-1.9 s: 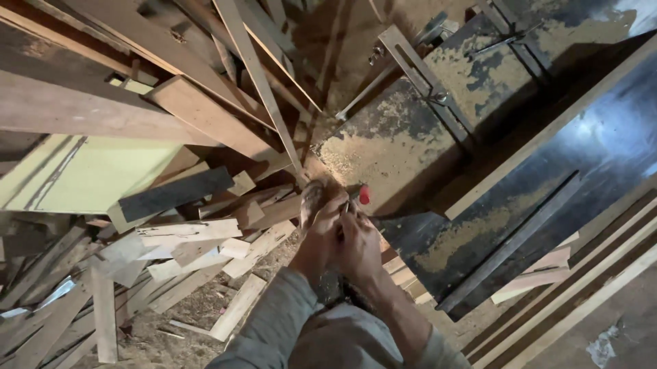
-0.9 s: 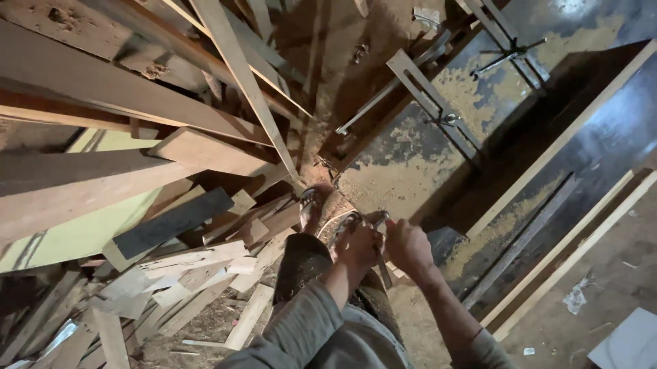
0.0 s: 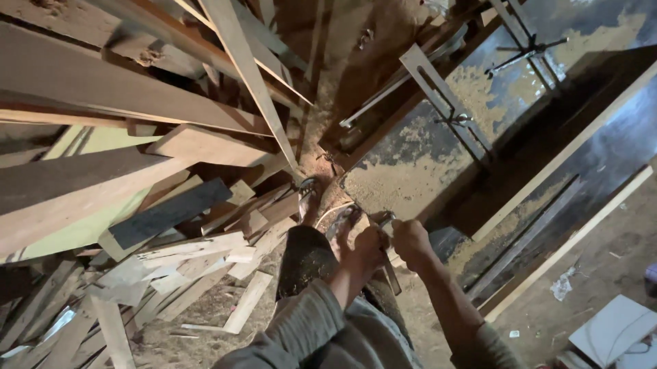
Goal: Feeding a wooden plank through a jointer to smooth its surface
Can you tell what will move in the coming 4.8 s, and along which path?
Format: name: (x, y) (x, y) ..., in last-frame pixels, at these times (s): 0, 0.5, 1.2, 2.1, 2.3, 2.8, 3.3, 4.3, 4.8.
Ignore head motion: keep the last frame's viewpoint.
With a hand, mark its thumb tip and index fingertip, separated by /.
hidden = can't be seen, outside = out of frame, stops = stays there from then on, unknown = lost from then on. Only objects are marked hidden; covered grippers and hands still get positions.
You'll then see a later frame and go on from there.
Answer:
left hand: (384, 247)/(382, 250) (385, 248)/(382, 251) (381, 227)/(373, 227) (391, 245)/(381, 235) (393, 246)/(381, 232) (381, 239)/(368, 226) (362, 229)/(355, 233) (388, 223)/(388, 216) (388, 225)/(389, 206)
right hand: (400, 236)/(404, 242) (394, 237)/(396, 239) (379, 233)/(385, 236) (372, 223)/(373, 226) (371, 212)/(369, 215) (373, 219)/(375, 220) (378, 223)/(378, 220) (381, 227)/(392, 223) (389, 227)/(390, 234)

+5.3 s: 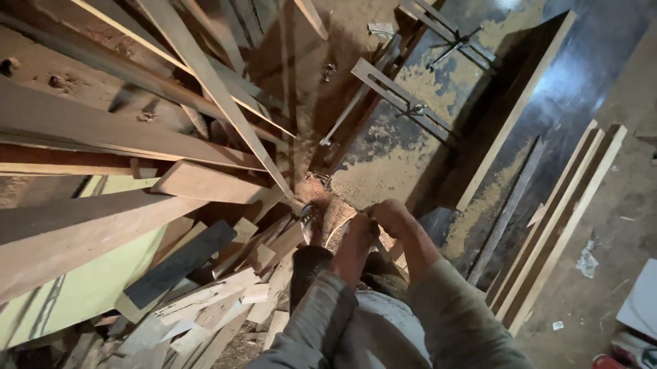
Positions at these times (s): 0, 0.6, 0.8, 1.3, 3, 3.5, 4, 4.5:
red-handled metal bar clamp: (376, 232) (385, 231) (357, 224) stops
thick wooden plank: (413, 290) (413, 290) (413, 290) (413, 290) (401, 342) (395, 327) (421, 357) (430, 258)
left hand: (364, 225)/(365, 218) (361, 215)/(364, 219) (355, 217)/(359, 221) (431, 261)/(429, 244) (425, 360)/(417, 366) outside/(411, 360) outside outside/(397, 329)
right hand: (379, 222)/(382, 224) (390, 210)/(380, 227) (389, 244)/(381, 253) (431, 285)/(424, 289) outside outside outside (477, 300)/(482, 295)

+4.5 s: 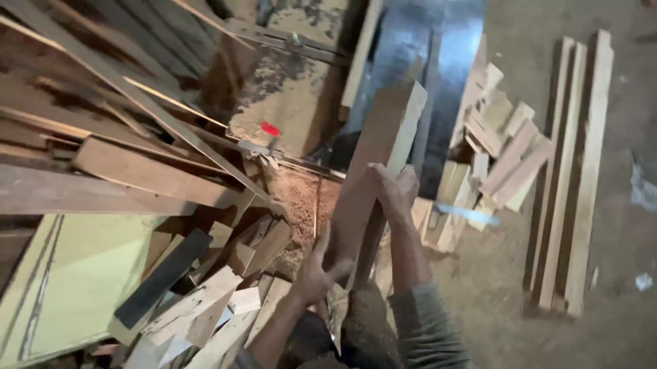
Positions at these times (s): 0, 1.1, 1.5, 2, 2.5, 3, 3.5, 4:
thick wooden plank: (378, 184) (360, 159) (363, 153) (370, 139) (363, 131) (356, 122) (355, 117) (356, 111)
left hand: (355, 266)/(330, 228) (330, 214)/(319, 189) (337, 234)/(335, 182) (343, 216)/(342, 159) (339, 209)/(344, 165) (337, 201)/(353, 148) (339, 194)/(354, 145) (342, 182)/(356, 136)
right hand: (373, 168)/(393, 175) (370, 128)/(373, 129) (371, 118)/(372, 119) (376, 100)/(376, 102) (375, 96)/(378, 96) (375, 87)/(380, 89) (376, 80)/(379, 78) (380, 72)/(379, 77)

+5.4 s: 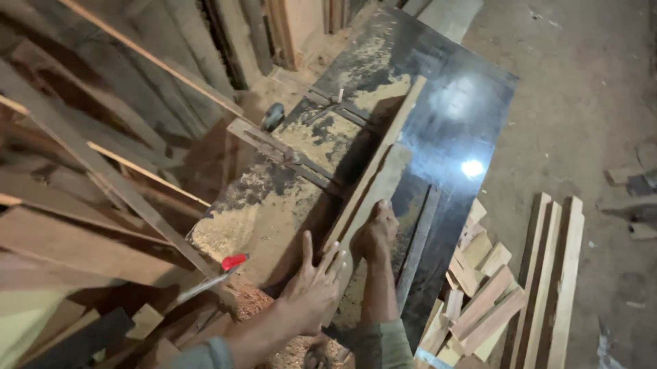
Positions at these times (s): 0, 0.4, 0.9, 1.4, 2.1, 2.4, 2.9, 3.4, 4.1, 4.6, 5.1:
thick wooden plank: (366, 220) (367, 211) (374, 199) (376, 195) (385, 189) (387, 178) (382, 180) (386, 176) (386, 171) (390, 161) (390, 161)
left hand: (325, 334)/(343, 270) (328, 299)/(350, 260) (332, 312)/(349, 262) (343, 271)/(349, 251) (342, 273)/(359, 232) (342, 274)/(363, 222) (344, 256)/(369, 216) (336, 243)/(361, 208) (355, 191)/(352, 176) (356, 191)/(354, 176) (353, 183)/(355, 177)
right hand: (376, 214)/(377, 218) (382, 204)/(385, 212) (394, 190)/(389, 206) (393, 179)/(389, 192) (368, 223)/(376, 215) (369, 201)/(366, 203) (375, 199)/(373, 197) (366, 220)/(361, 215) (377, 206)/(378, 201) (380, 200)/(379, 195) (381, 195)/(380, 191)

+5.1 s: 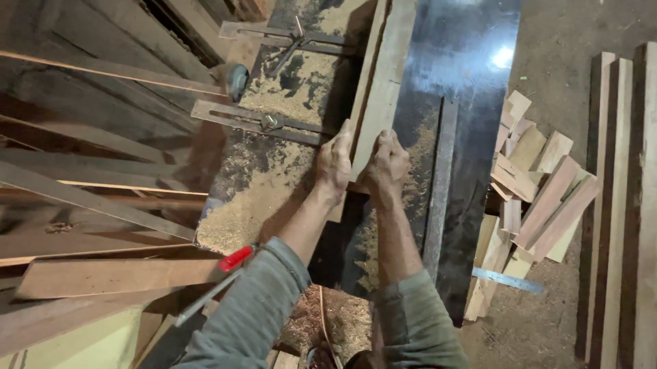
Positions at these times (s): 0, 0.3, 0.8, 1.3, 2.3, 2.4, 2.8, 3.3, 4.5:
thick wooden plank: (384, 84) (384, 83) (386, 75) (389, 66) (394, 51) (396, 48) (398, 37) (400, 25) (407, 7)
right hand: (384, 131)/(384, 125) (389, 126)/(388, 121) (390, 117)/(391, 115) (397, 112)/(395, 110) (395, 90)/(398, 91) (399, 91)/(403, 94) (396, 83)/(398, 85) (403, 77)/(398, 79) (411, 59)/(402, 65)

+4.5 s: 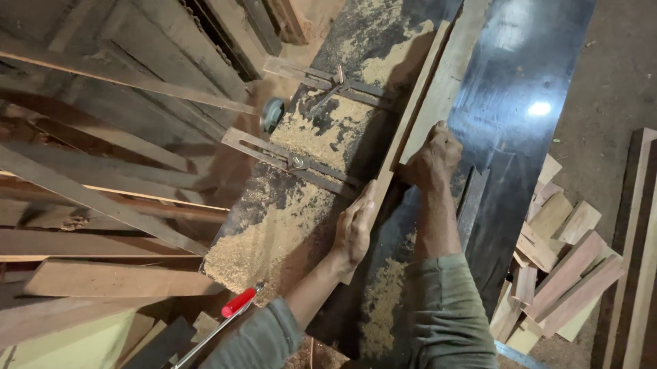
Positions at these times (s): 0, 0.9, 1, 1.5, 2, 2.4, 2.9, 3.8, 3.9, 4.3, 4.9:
thick wooden plank: (448, 78) outside outside outside (477, 47) (450, 202) outside outside outside outside (332, 351)
left hand: (372, 199)/(375, 179) (369, 197)/(369, 182) (368, 199)/(369, 183) (376, 203)/(373, 184) (365, 198)/(372, 182) (316, 309)/(319, 274) outside outside outside (327, 364)/(329, 341) (325, 342)/(326, 324)
right hand: (444, 127)/(434, 129) (450, 32)/(458, 52) (447, 35)/(460, 52) (459, 34)/(460, 29) (463, 94)/(467, 83) (404, 256)/(422, 235) outside outside outside (333, 363)/(350, 336) (346, 332)/(356, 315)

